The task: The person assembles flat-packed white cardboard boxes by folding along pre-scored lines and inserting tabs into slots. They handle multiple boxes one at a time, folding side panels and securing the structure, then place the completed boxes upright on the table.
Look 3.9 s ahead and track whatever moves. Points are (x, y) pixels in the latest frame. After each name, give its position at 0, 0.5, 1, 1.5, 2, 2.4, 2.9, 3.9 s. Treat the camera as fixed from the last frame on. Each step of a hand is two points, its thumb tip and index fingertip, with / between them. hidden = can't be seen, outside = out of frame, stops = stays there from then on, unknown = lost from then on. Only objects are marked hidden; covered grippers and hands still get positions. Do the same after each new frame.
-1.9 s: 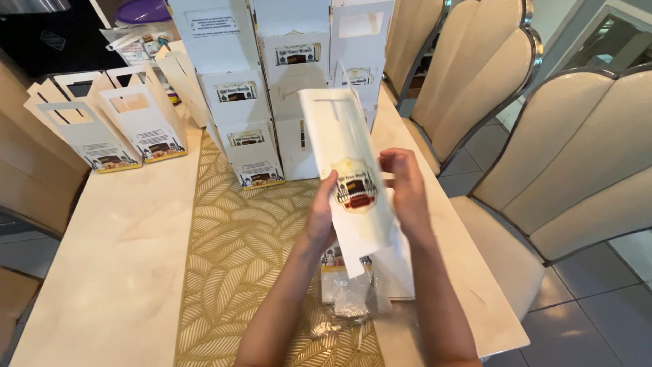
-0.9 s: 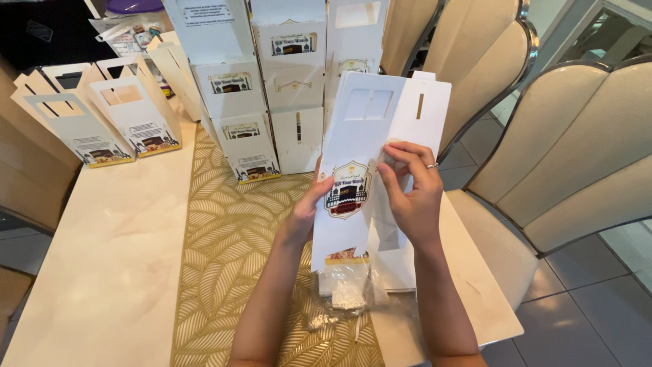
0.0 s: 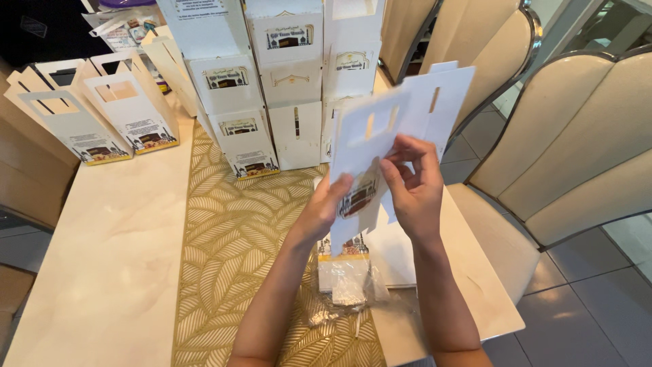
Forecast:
white cardboard box: (387, 153) (379, 166) (381, 171) (373, 167) (388, 196) (410, 198) (356, 148) (361, 178)
left hand: (344, 177)/(359, 160) (338, 179)/(351, 160) (331, 186)/(356, 168) (339, 184)/(348, 170) (352, 263)/(332, 147) (379, 275)/(333, 147) (356, 196)/(271, 145) (333, 168)/(297, 141)
right hand: (382, 165)/(398, 141) (389, 172)/(391, 165) (366, 204)/(385, 174) (371, 205)/(396, 183) (415, 231)/(432, 219) (440, 264)/(456, 249) (410, 177)/(418, 175) (384, 172)/(392, 156)

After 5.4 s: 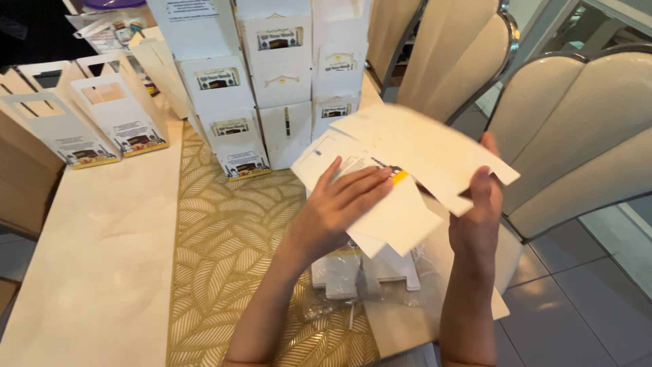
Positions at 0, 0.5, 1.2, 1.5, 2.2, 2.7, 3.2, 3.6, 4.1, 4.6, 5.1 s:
white cardboard box: (397, 175) (396, 211) (389, 190) (402, 205) (415, 204) (429, 218) (442, 196) (418, 177) (384, 176) stops
left hand: (367, 213)/(387, 184) (357, 192)/(350, 175) (411, 230)/(410, 179) (414, 250)/(424, 210) (390, 245)/(374, 209) (396, 244)/(367, 167) (425, 278)/(362, 160) (411, 240)/(330, 154) (402, 233)/(376, 189) (405, 224)/(405, 203) (409, 229)/(410, 201)
right hand: (488, 166)/(480, 141) (425, 211)/(435, 209) (422, 196)/(413, 195) (436, 192)/(422, 184) (463, 183)/(458, 187) (508, 175)/(495, 197) (503, 160)/(501, 190) (515, 162)/(497, 171) (403, 209)/(437, 167) (437, 199)/(417, 178) (430, 185)/(438, 171)

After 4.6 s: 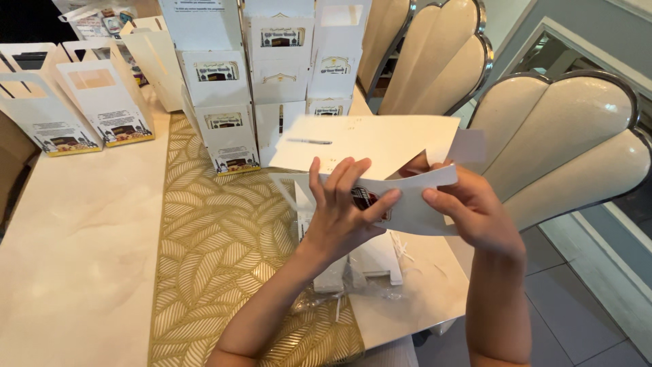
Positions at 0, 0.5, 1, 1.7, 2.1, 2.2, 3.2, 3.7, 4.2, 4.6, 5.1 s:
white cardboard box: (375, 171) (378, 172) (379, 170) (365, 170) (373, 172) (373, 172) (367, 166) (386, 172) (404, 177) (405, 182) (402, 185)
left hand: (394, 217)/(397, 193) (398, 222)/(401, 192) (401, 230)/(401, 197) (383, 209)/(382, 169) (402, 222)/(386, 180) (399, 219)/(387, 179) (380, 211)/(376, 171) (386, 229)/(408, 196) (385, 228)/(383, 171) (388, 232)/(383, 170) (386, 228)/(376, 167)
right hand: (426, 191)/(408, 172) (420, 177)/(428, 163) (419, 187)/(411, 155) (383, 190)/(387, 188) (395, 185)/(398, 188) (397, 184)/(399, 186) (390, 207)/(403, 202) (398, 216)/(408, 168) (432, 194)/(456, 172) (405, 208)/(427, 175) (405, 209)/(415, 193)

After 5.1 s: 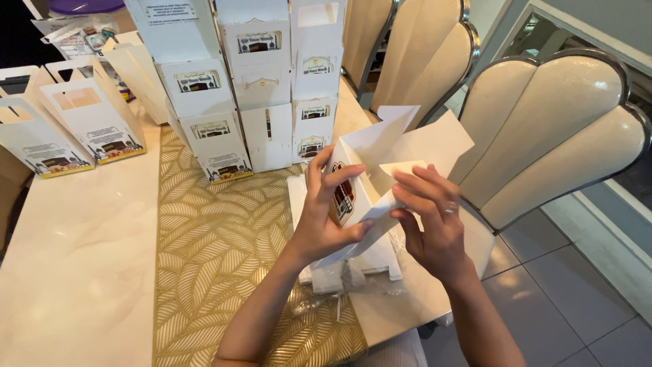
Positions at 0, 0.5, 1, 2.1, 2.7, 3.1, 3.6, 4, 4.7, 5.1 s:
white cardboard box: (385, 183) (388, 183) (389, 183) (386, 198) (388, 192) (385, 187) (386, 187) (380, 206) (356, 226) (362, 236)
left hand: (373, 228)/(358, 167) (377, 236)/(371, 177) (371, 236)/(357, 172) (387, 263)/(384, 209) (368, 246)/(387, 207) (368, 250)/(389, 213) (368, 252)/(380, 209) (343, 226)/(347, 169) (327, 180)/(368, 174) (317, 196)/(352, 183)
right hand: (389, 207)/(397, 191) (389, 215)/(393, 215) (405, 210)/(412, 206) (402, 206)/(400, 184) (420, 210)/(431, 203) (421, 204)/(426, 196) (407, 219)/(408, 211) (470, 195)/(480, 153) (407, 199)/(410, 195) (416, 214)/(424, 213)

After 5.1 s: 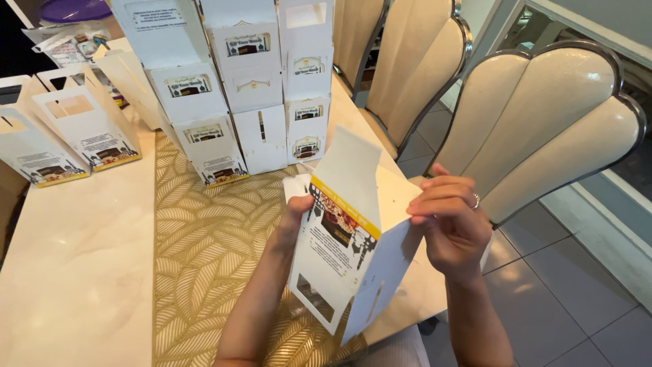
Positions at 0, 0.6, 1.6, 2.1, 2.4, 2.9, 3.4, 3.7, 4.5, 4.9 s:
white cardboard box: (354, 234) (374, 229) (371, 202) (370, 203) (368, 200) (380, 197) (365, 192) stops
left hand: (309, 196)/(345, 182) (325, 276)/(342, 189) (347, 249)/(365, 195) (348, 250)/(366, 194) (350, 246)/(367, 189) (353, 249)/(355, 186) (362, 231)/(353, 166) (368, 237)/(364, 170) (364, 230)/(359, 173) (356, 226)/(352, 171)
right hand: (407, 211)/(415, 210) (423, 226)/(422, 212) (392, 208)/(397, 197) (384, 205)/(395, 198) (381, 192)/(401, 187) (475, 253)/(440, 210) (388, 212)/(391, 201) (382, 216)/(384, 213) (386, 206)/(389, 211) (392, 203)/(400, 203)

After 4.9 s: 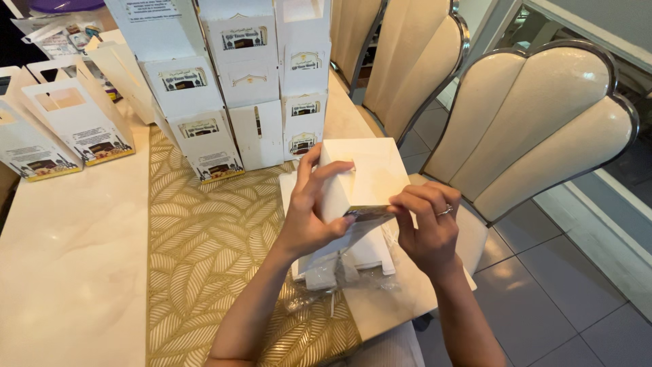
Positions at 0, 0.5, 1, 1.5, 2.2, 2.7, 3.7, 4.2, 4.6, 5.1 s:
white cardboard box: (361, 189) (364, 195) (375, 193) (373, 197) (371, 193) (356, 176) (367, 176) stops
left hand: (352, 222)/(348, 167) (353, 219)/(349, 165) (358, 245)/(370, 179) (359, 250)/(377, 187) (364, 246)/(379, 184) (341, 229)/(341, 162) (356, 228)/(362, 184) (352, 229)/(358, 183) (355, 230)/(360, 188) (355, 232)/(362, 194)
right hand: (389, 199)/(397, 199) (402, 200)/(421, 202) (405, 181)/(402, 170) (388, 186)/(392, 179) (389, 180)/(395, 178) (449, 168)/(445, 170) (410, 196)/(414, 185) (399, 205)/(400, 189) (401, 198)/(405, 194) (399, 195)/(407, 193)

